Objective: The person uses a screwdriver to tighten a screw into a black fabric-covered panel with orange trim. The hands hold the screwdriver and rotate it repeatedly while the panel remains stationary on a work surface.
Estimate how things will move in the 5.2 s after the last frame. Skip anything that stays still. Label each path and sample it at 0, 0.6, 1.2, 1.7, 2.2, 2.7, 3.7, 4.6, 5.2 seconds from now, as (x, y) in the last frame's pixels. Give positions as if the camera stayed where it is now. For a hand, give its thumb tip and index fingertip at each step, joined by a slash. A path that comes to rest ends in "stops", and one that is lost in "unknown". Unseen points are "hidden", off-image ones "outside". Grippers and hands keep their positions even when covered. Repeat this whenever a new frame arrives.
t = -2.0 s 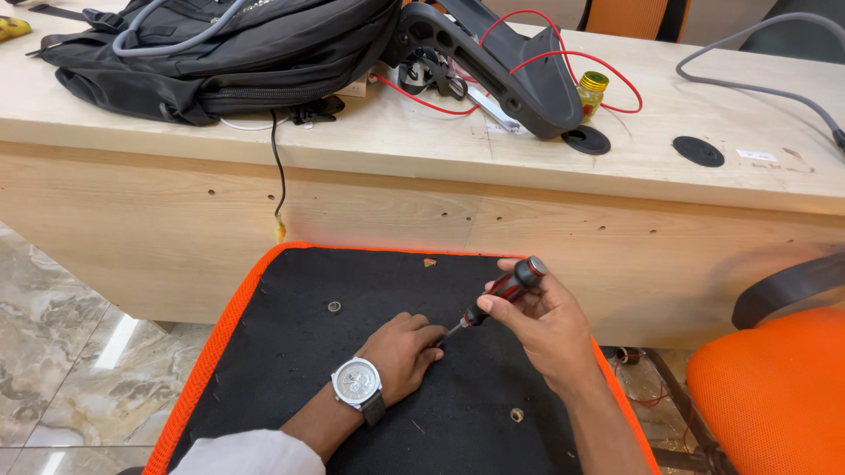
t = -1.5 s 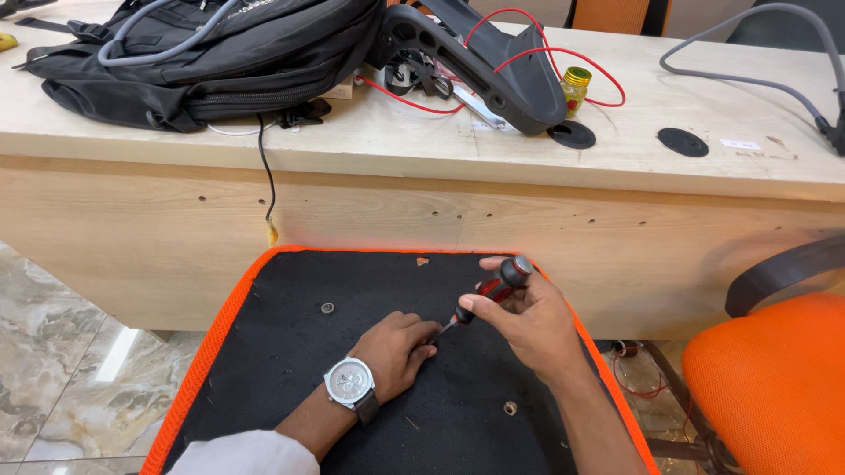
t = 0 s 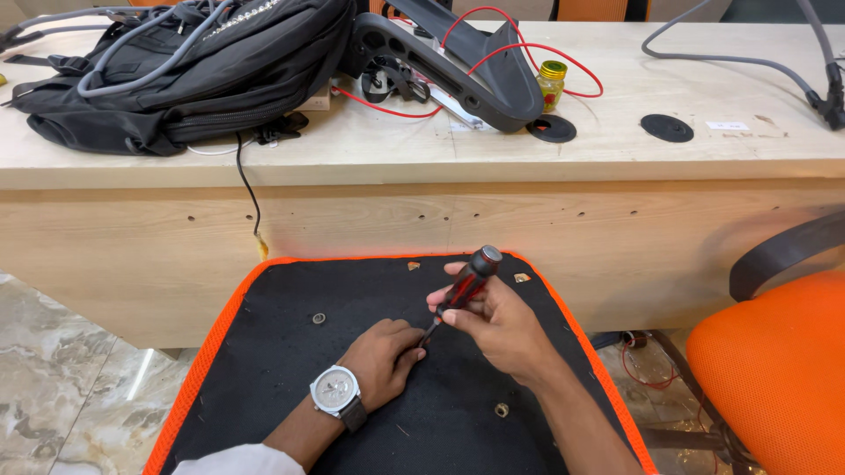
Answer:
right hand: (441, 312)/(447, 271) (441, 312)/(448, 268) (433, 320)/(443, 276) (439, 312)/(451, 270) (445, 310)/(448, 262) (444, 305)/(449, 254) (450, 300)/(456, 264) (447, 316)/(448, 261) (438, 313)/(445, 253)

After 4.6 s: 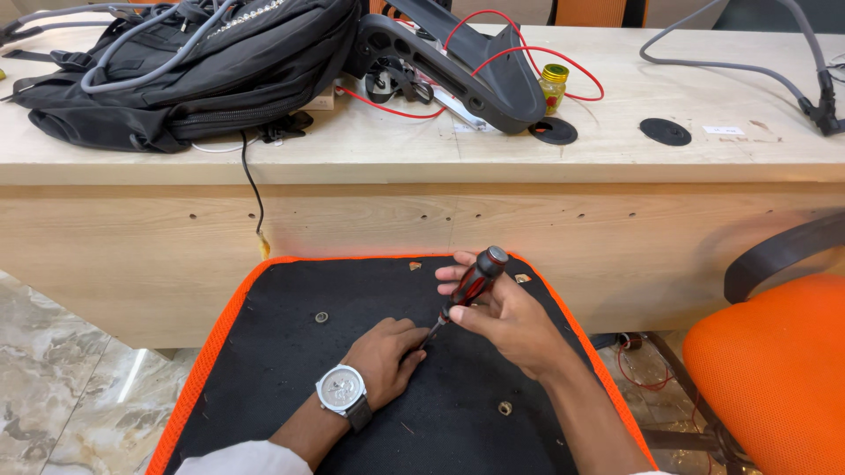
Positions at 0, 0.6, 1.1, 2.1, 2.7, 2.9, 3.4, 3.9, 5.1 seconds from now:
right hand: (455, 312)/(455, 258) (447, 308)/(453, 250) (449, 311)/(454, 254) (451, 307)/(457, 247) (450, 309)/(466, 236) (434, 305)/(455, 261) (443, 307)/(450, 266) (446, 302)/(453, 256) (446, 306)/(461, 270)

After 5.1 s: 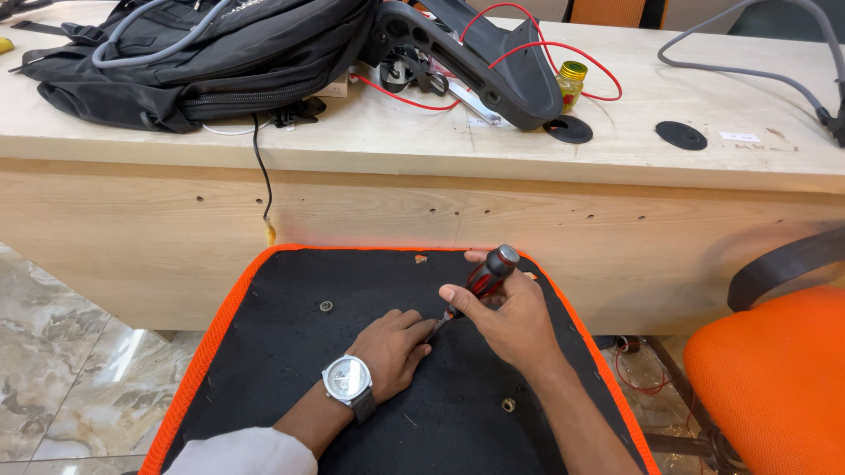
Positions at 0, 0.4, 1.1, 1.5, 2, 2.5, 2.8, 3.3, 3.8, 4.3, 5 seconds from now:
left hand: (429, 349)/(436, 327) (430, 347)/(435, 326) (428, 345)/(436, 327) (430, 348)/(435, 327) (432, 350)/(438, 318) (432, 346)/(437, 323) (433, 341)/(436, 323) (435, 341)/(442, 315) stops
right hand: (457, 302)/(472, 267) (455, 298)/(473, 254) (456, 298)/(467, 252) (453, 297)/(480, 246) (449, 295)/(474, 248) (458, 289)/(485, 241) (460, 286)/(491, 230) (455, 282)/(489, 245) (461, 284)/(480, 256) (469, 286)/(482, 268) (477, 300)/(474, 255)

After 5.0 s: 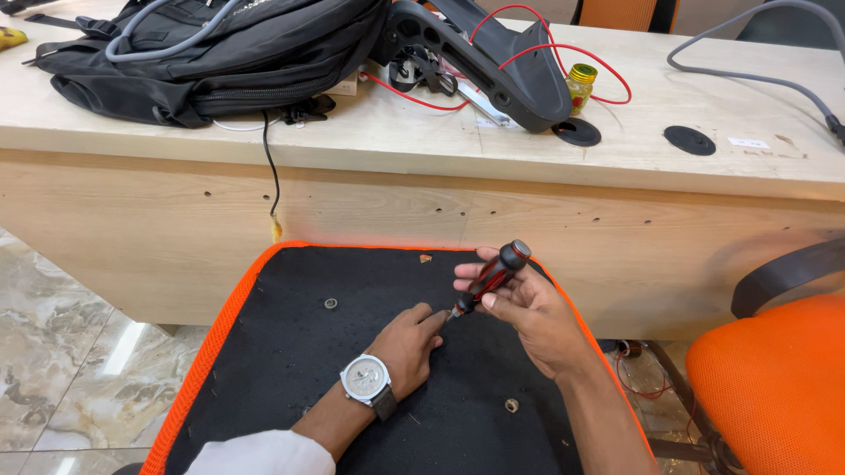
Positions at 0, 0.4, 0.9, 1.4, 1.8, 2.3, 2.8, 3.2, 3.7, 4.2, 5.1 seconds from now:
red and black screwdriver: (486, 280) (489, 287) (502, 323) (506, 322) (504, 305) (504, 313) (504, 321) (504, 330) (495, 299) (484, 284) (492, 299)
left hand: (440, 339)/(451, 311) (438, 346)/(450, 316) (438, 349)/(452, 332) (435, 348)/(445, 340) (435, 343)/(443, 333) (434, 345)/(441, 335) (430, 344)/(440, 337) (437, 343)/(439, 338) (431, 337)/(438, 327) (427, 343)/(435, 328) (429, 352)/(435, 338)
right hand: (486, 302)/(483, 257) (478, 309)/(480, 266) (478, 344)/(467, 280) (469, 323)/(478, 296) (481, 313)/(489, 283) (480, 335)/(480, 296) (485, 338)/(483, 296) (478, 344)/(486, 317) (476, 307)/(488, 284) (475, 306)/(472, 270) (464, 315)/(479, 290)

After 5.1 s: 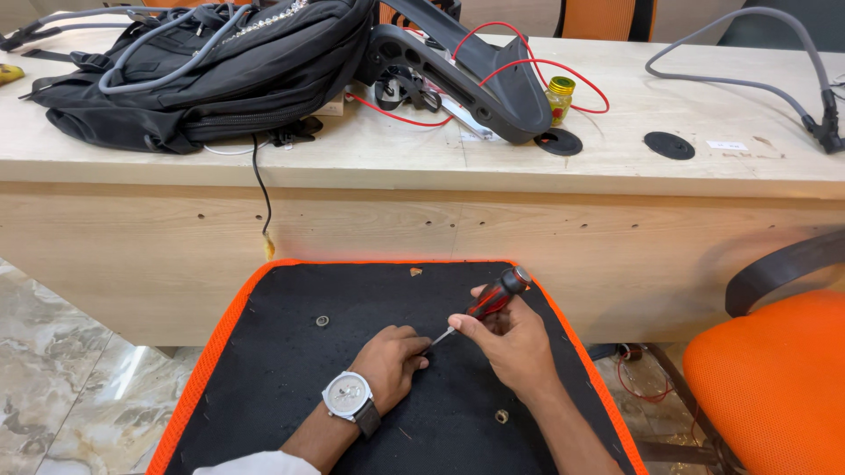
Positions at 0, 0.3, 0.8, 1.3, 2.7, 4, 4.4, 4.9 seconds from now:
right hand: (458, 321)/(473, 295) (471, 326)/(479, 274) (478, 324)/(486, 273) (469, 317)/(482, 277) (473, 324)/(482, 268) (472, 310)/(486, 268) (465, 315)/(476, 265) (472, 320)/(474, 270)

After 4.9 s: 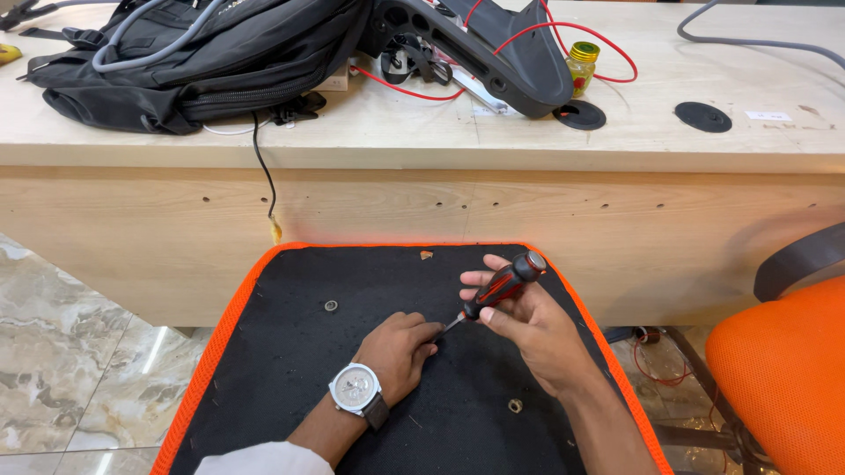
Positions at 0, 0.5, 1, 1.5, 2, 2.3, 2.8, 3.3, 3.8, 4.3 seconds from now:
right hand: (485, 314)/(487, 261) (494, 307)/(506, 249) (484, 311)/(496, 258) (481, 310)/(494, 255) (480, 307)/(497, 255) (476, 305)/(492, 270) (473, 305)/(493, 268) (479, 300)/(498, 256) (470, 300)/(482, 264) (473, 301)/(488, 257)

